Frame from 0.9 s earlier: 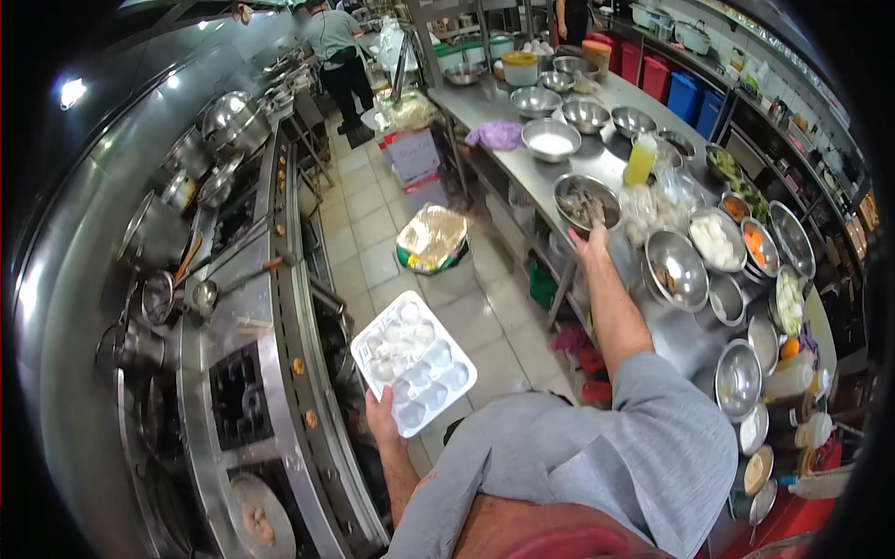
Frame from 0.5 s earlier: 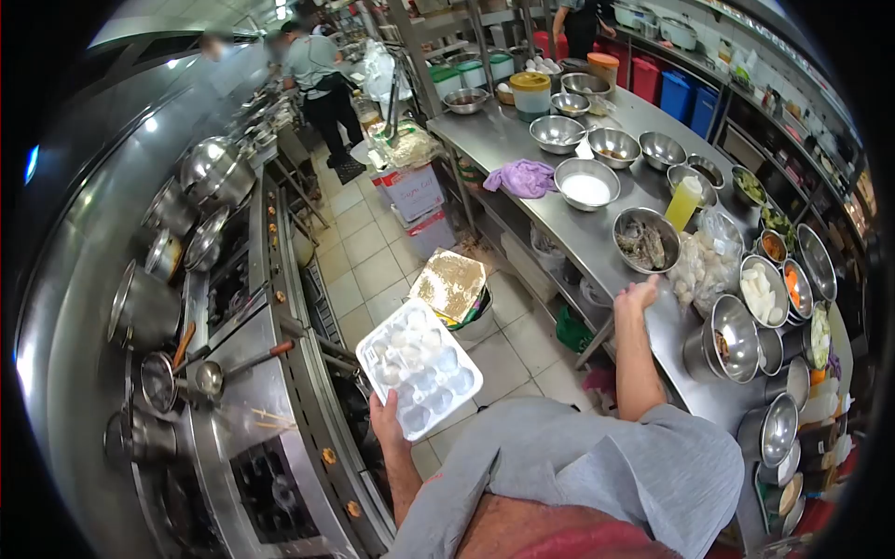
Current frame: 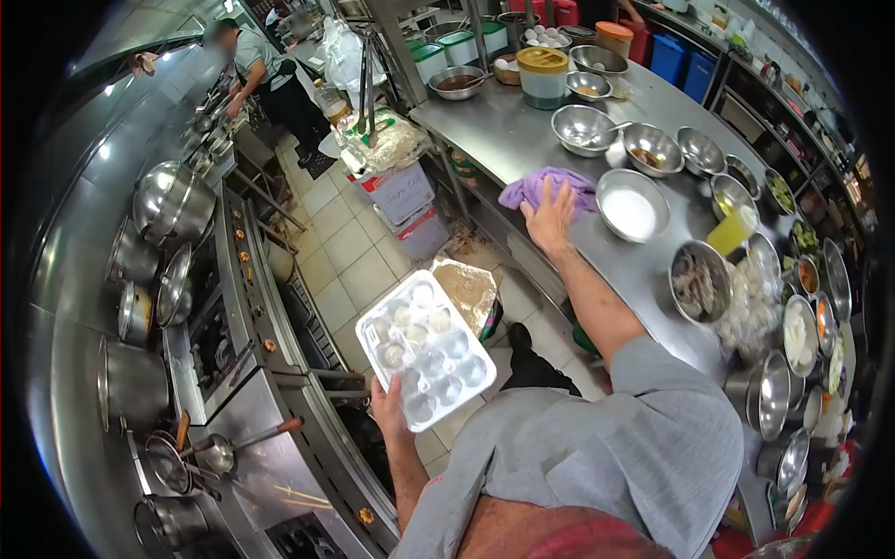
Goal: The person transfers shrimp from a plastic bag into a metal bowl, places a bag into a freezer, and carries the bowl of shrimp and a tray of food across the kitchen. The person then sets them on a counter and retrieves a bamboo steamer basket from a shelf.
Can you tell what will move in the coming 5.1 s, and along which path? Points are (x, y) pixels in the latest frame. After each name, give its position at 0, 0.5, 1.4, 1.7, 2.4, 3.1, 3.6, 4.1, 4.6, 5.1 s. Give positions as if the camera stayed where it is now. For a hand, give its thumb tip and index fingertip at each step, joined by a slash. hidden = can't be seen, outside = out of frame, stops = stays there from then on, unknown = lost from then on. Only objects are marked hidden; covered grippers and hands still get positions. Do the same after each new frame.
white plastic dumpling tray: (425, 349) (433, 259) (547, 220) (574, 222) (595, 232) (582, 199) (581, 187) stops
purple cloth: (548, 190) (505, 119) (515, 143) stops
white paper steamer liner: hidden (515, 62) (515, 62) (515, 62) (515, 62) (515, 62) (520, 61) (502, 18) (495, 116) (435, 192)
left hand: (396, 377)/(391, 365) (411, 257)/(405, 252) (520, 198)/(518, 193) (552, 225)/(547, 208) (537, 207)/(532, 209) (509, 62)/(513, 59) (522, 70)/(522, 72) (498, 15)/(495, 17) (483, 106)/(475, 88) (438, 199)/(412, 167)
right hand: (530, 202)/(550, 180) (489, 119)/(493, 111) (623, 209)/(608, 216) (636, 206)/(633, 214) (621, 263)/(638, 266) (608, 218)/(616, 224) (622, 239)/(628, 247) (634, 189)/(642, 195) (519, 130)/(528, 109) (445, 187)/(450, 182)

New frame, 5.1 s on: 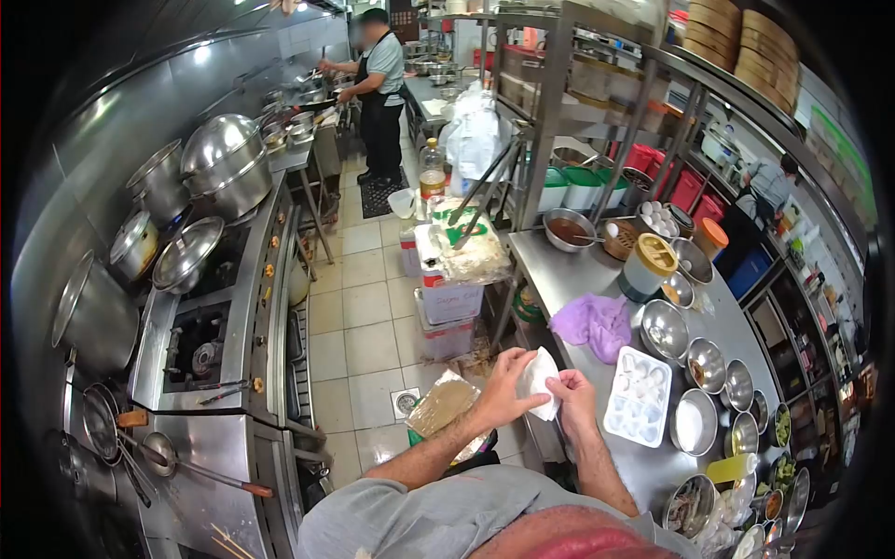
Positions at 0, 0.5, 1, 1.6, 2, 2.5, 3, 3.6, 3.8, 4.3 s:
white paper steamer liner: (540, 383) (457, 378) (441, 355) (460, 303) (500, 179) (420, 228) (299, 331) (329, 319) (360, 286) (356, 320)
bamboo steamer basket: hidden hidden hidden hidden hidden hidden hidden hidden outside (533, 230)
left hand: (544, 398)/(534, 352) (433, 391)/(429, 363) (410, 359)/(401, 349) (447, 295)/(448, 291) (491, 170)/(489, 166) (409, 219)/(402, 215) (277, 321)/(277, 327) (308, 313)/(306, 318) (341, 283)/(338, 285) (345, 321)/(340, 319)
right hand: (548, 379)/(553, 375) (482, 369)/(485, 366) (467, 336)/(467, 328) (614, 200)/(620, 189) (707, 17)/(713, 11) unknown

